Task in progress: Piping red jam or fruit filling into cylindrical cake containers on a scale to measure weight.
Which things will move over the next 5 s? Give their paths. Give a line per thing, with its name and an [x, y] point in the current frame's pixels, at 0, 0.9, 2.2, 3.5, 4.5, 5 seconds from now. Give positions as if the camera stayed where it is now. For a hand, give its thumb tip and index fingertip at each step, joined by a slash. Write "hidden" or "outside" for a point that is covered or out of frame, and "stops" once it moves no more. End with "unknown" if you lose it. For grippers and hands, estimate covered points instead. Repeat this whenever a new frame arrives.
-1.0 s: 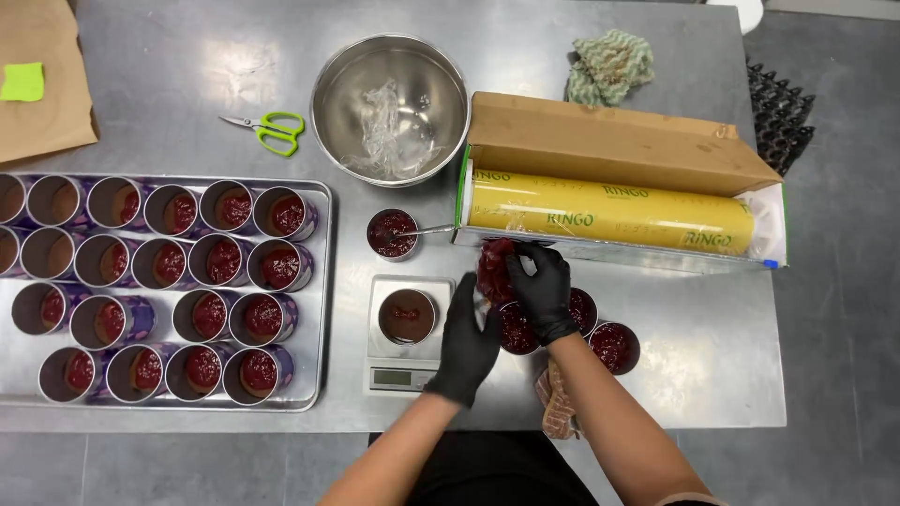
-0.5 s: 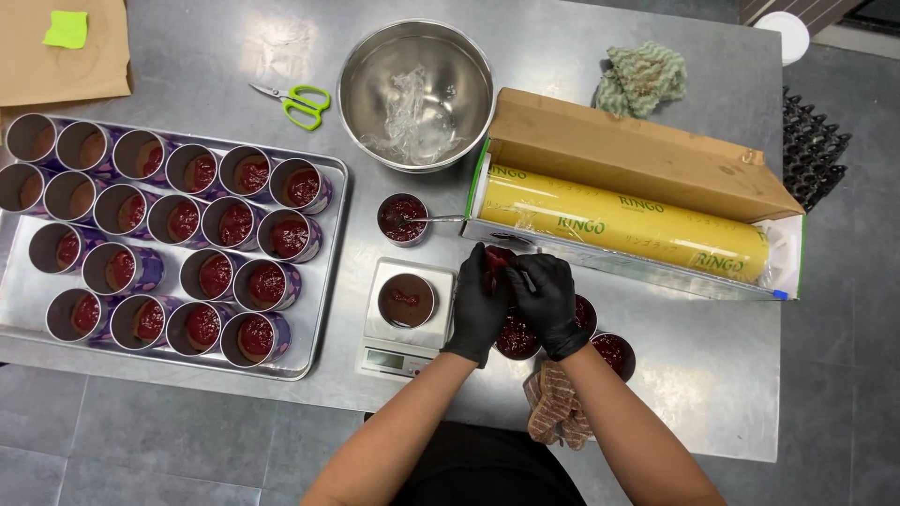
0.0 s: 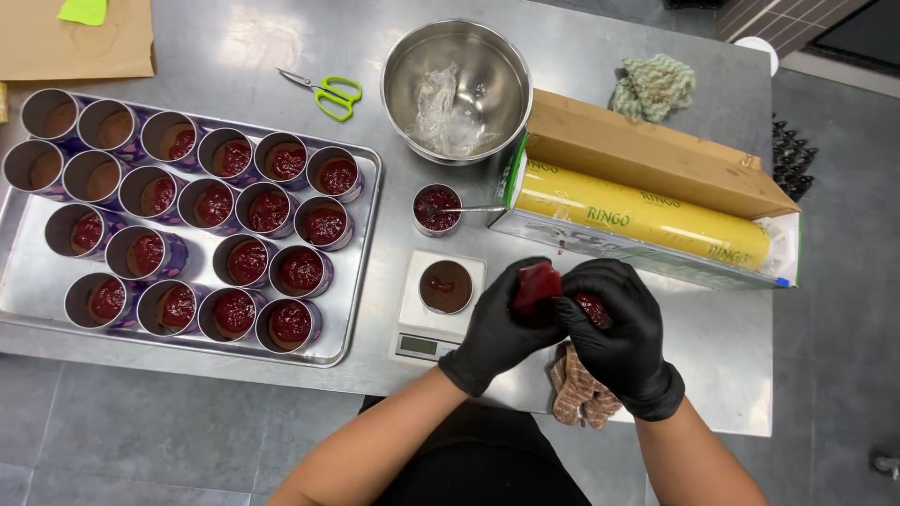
piping bag of red jam: [536, 291] [479, 397] [488, 394] stops
left hand: [565, 326]/[546, 265] [488, 368]/[504, 372] [496, 364]/[509, 373] stops
right hand: [557, 299]/[568, 284] [473, 332]/[464, 344] [478, 327]/[473, 338] [467, 328]/[465, 336] stops

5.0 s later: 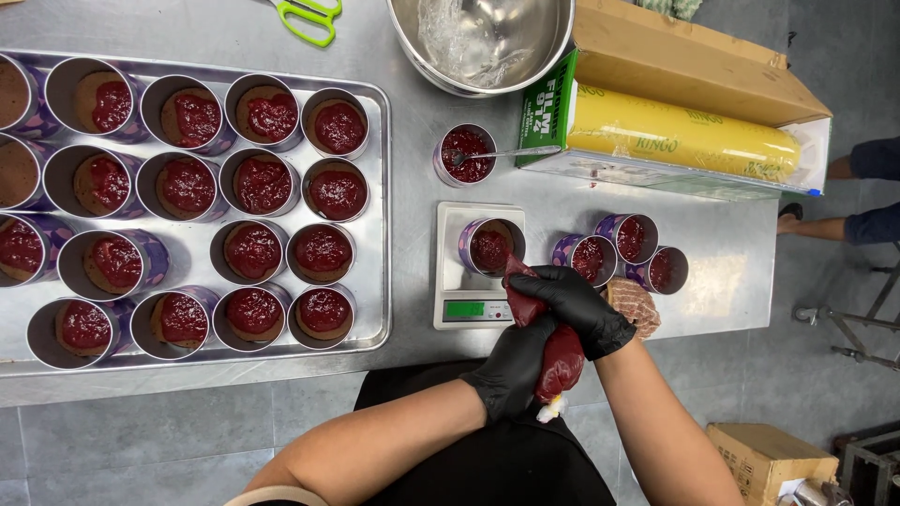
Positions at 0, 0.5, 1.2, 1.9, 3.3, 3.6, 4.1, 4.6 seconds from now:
piping bag of red jam: [550, 342] [553, 336] [552, 318] [611, 218] [557, 180] [555, 181] [555, 182] [552, 170]
left hand: [551, 315]/[565, 324] [556, 315]/[569, 324] [561, 323]/[558, 316] [605, 233]/[606, 198] [563, 184]/[555, 150] [558, 199]/[556, 156] [464, 269]/[433, 219] [474, 239]/[426, 156]
right hand: [518, 280]/[509, 286] [529, 280]/[517, 278] [537, 307]/[533, 283] [598, 246]/[622, 190] [565, 175]/[566, 149] [557, 172]/[557, 146] [578, 175]/[577, 152] [609, 206]/[603, 186]

